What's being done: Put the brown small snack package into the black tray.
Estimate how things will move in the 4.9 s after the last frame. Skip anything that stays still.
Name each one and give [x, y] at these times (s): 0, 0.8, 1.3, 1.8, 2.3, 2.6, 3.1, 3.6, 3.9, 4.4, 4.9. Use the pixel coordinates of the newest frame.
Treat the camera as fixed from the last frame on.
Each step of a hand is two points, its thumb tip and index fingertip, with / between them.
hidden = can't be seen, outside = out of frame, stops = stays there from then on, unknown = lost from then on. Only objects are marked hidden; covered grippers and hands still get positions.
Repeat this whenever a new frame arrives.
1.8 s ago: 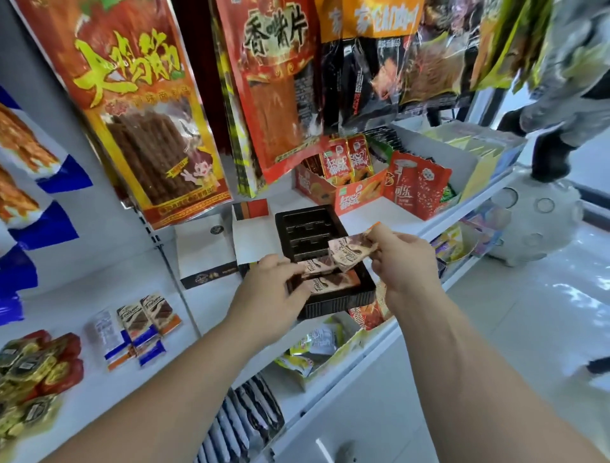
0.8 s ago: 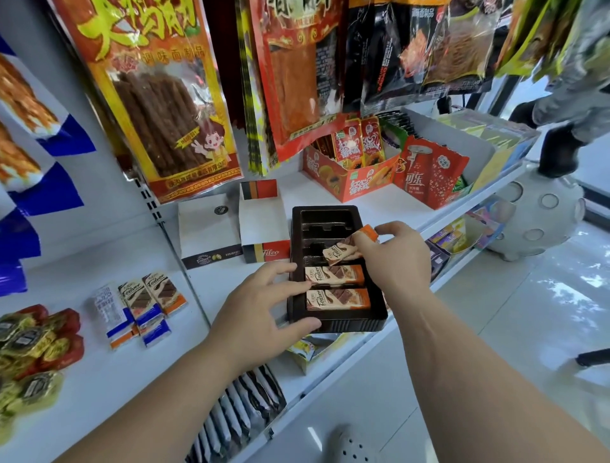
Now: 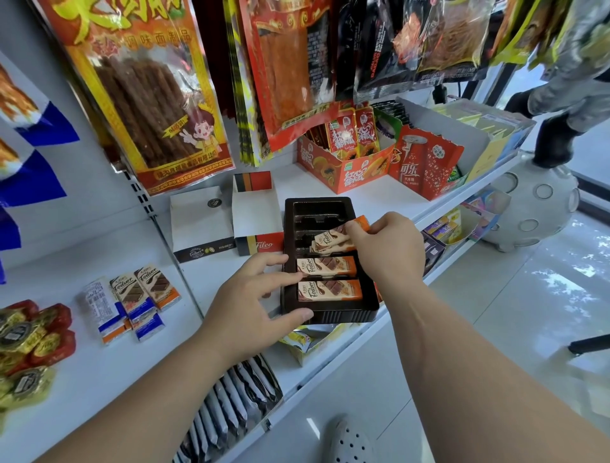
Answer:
black plastic tray: [327, 259] [325, 256] [314, 253] [307, 257] stops
brown snack packs with orange ends: [338, 237] [324, 242] [316, 243] stops
brown snack packs with blue ends: [135, 302] [135, 302] [135, 302] [135, 302] [136, 304] [143, 305] [145, 305] [121, 309] [127, 310] [156, 323] [184, 323]
brown snack pack with orange end: [158, 286] [158, 286] [158, 286] [158, 286] [201, 288] [199, 289] hidden hidden hidden hidden [192, 291]
left hand: [310, 312]/[304, 274] [310, 311]/[295, 262] [235, 289]/[234, 265] [97, 336]/[119, 297] [114, 331]/[128, 286] [132, 329]/[141, 295] [113, 321]/[120, 319] [63, 298]/[77, 283] [65, 294]/[84, 285] [117, 300]/[122, 294] [166, 336]/[169, 317]
right hand: [351, 218]/[370, 235] [349, 240]/[341, 234] [280, 229]/[281, 228] [167, 330]/[145, 291] [187, 316]/[196, 290] [187, 309]/[191, 279] [172, 303]/[161, 306] [137, 330]/[154, 318] [153, 330]/[157, 313] [183, 342]/[167, 292] [194, 337]/[176, 288]

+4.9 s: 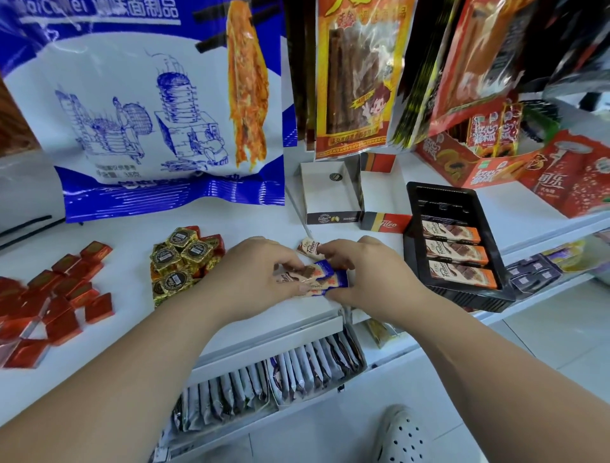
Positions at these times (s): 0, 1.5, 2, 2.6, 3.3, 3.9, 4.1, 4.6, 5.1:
black plastic tray: [456, 245] [456, 245] [456, 245] [463, 250] [467, 267] [466, 269] [468, 267] [463, 248] [465, 245]
brown snack packs with blue ends: [315, 277] [316, 255] [411, 205] [498, 215] [455, 230] [452, 230] [448, 233] [448, 217] [448, 217]
brown snack pack with orange end: [311, 249] [311, 249] [311, 249] [311, 249] [311, 249] [311, 249] [311, 249] [311, 249] [322, 254]
left hand: [306, 283]/[308, 268] [319, 268]/[320, 247] [401, 228]/[405, 187] [428, 246]/[423, 225] [432, 271]/[430, 241] [435, 278]/[430, 243] [443, 283]/[433, 242] [470, 307]/[435, 221] [270, 293]/[243, 272]
right hand: [325, 291]/[315, 245] [337, 241]/[344, 230] [437, 193]/[448, 194] [525, 209]/[541, 211] [481, 216]/[487, 221] [482, 219]/[482, 240] [477, 228]/[484, 227] [474, 219]/[476, 215] [338, 259]/[344, 247]

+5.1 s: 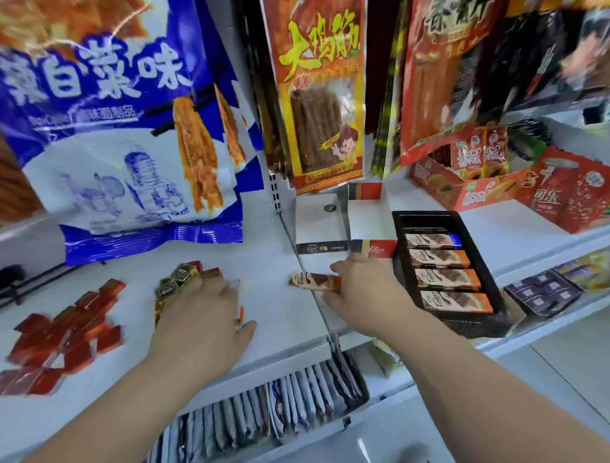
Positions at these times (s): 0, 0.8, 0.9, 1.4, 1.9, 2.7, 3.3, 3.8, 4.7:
black plastic tray: [446, 271] [446, 271] [446, 271] [446, 271] [446, 271] [447, 273] [445, 272] [445, 273] [445, 255]
brown snack pack with orange end: [315, 282] [332, 284] [335, 284] [324, 294] [363, 276] [472, 237] [438, 217] [427, 225] [391, 183]
brown snack pack with orange end: [236, 304] [270, 292] [273, 292] [297, 303] [365, 276] [476, 238] [440, 218] [430, 225] hidden
left hand: [258, 321]/[235, 302] [264, 306]/[266, 306] [260, 297]/[268, 297] [305, 264]/[301, 256] [373, 237]/[370, 238] [413, 288]/[413, 265] [415, 293]/[418, 263] [414, 293]/[417, 263] [437, 305]/[417, 264]
right hand: [324, 286]/[332, 274] [341, 281]/[341, 279] [341, 277]/[343, 269] [328, 280]/[325, 272] [382, 257]/[389, 232] [499, 231]/[503, 233] [454, 208]/[468, 212] [443, 215]/[463, 214] [473, 310]/[481, 255]

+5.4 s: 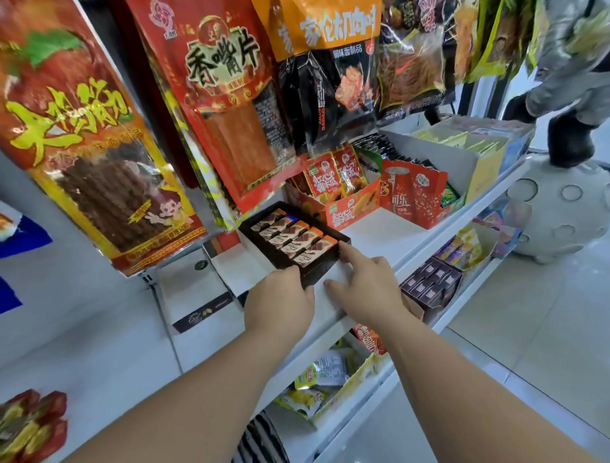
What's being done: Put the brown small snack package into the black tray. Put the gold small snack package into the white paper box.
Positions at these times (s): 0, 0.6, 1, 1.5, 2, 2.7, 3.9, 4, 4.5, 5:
white paper box with red ends: [238, 264] [238, 264] [238, 264] [238, 264] [238, 264] [238, 264] [238, 264] [238, 264] [238, 264] [229, 282]
gold-wrapped small snack: outside outside outside outside outside outside [148, 444] [146, 445] [137, 445] [135, 446]
left hand: [310, 279]/[295, 269] [173, 385]/[168, 359] outside outside outside outside outside/[123, 418] outside/[119, 424] outside/[119, 397] [133, 461]/[135, 428]
right hand: [330, 276]/[339, 239] [278, 310]/[298, 271] outside/[132, 433] outside/[8, 462] outside outside/[76, 455] outside/[149, 422] outside/[150, 423] [144, 428]/[165, 352] [226, 328]/[224, 302]

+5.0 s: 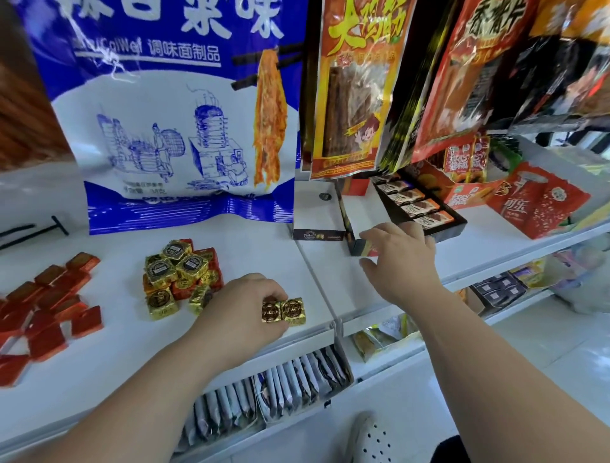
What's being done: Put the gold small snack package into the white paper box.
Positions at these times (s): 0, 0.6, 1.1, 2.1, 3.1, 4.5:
white paper box with red ends: [366, 218] [300, 261] [297, 255] [311, 261] [318, 268] [325, 265]
gold-wrapped small snack: [272, 311] [235, 300] [275, 294] [326, 294] [317, 298] [317, 298]
gold-wrapped small snack: [293, 310] [262, 295] [309, 278] [348, 269] [336, 305] [339, 297]
gold-wrapped small snack: [160, 303] [160, 303] [160, 303] [160, 303] [160, 303] [169, 331]
gold-wrapped small snack: [200, 298] [200, 298] [200, 298] [200, 298] [200, 298] [238, 311]
left hand: [291, 320]/[291, 298] [258, 310]/[258, 287] [294, 306]/[291, 270] [337, 298]/[325, 295] [323, 320]/[313, 270] [181, 345]/[186, 308]
right hand: [363, 253]/[361, 232] [307, 302]/[297, 279] [313, 292]/[303, 260] [350, 276]/[344, 251] [334, 302]/[332, 295] [218, 328]/[216, 302]

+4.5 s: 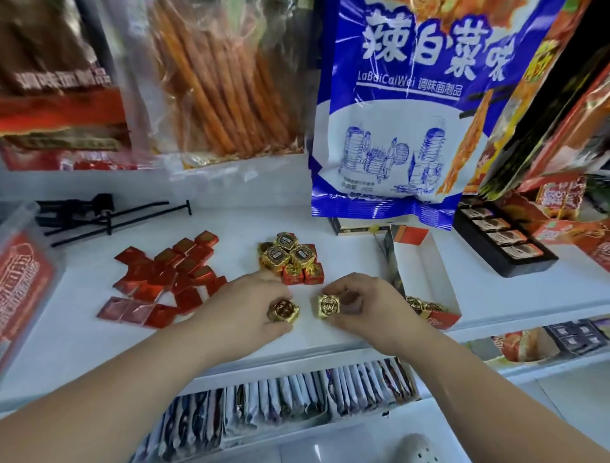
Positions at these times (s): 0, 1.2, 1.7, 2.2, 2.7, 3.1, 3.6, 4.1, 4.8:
gold-wrapped small snack: [282, 310] [307, 304] [420, 255] [412, 287] stops
gold-wrapped small snack: [328, 305] [341, 306] [465, 268] [466, 279] [445, 284] [442, 293] [439, 293] stops
gold-wrapped small snack: [275, 256] [275, 256] [275, 256] [275, 256] [275, 256] [275, 256] [275, 255] [274, 254] [284, 294]
gold-wrapped small snack: [302, 255] [302, 255] [302, 255] [302, 255] [302, 255] [302, 255] [304, 254] [306, 253] [326, 293]
left hand: [296, 324]/[297, 294] [312, 318]/[311, 294] [426, 267]/[419, 244] [415, 292]/[413, 275] [417, 283]/[406, 276] [416, 287]/[410, 277] [335, 258]/[342, 254] [290, 269]/[289, 250] [284, 283]/[296, 280]
right hand: [324, 316]/[323, 292] [336, 322]/[331, 293] [452, 277]/[458, 258] [446, 289]/[451, 270] [423, 294]/[429, 273] [430, 296]/[426, 284] [396, 255]/[398, 235] [296, 257]/[301, 234] [327, 303]/[321, 283]

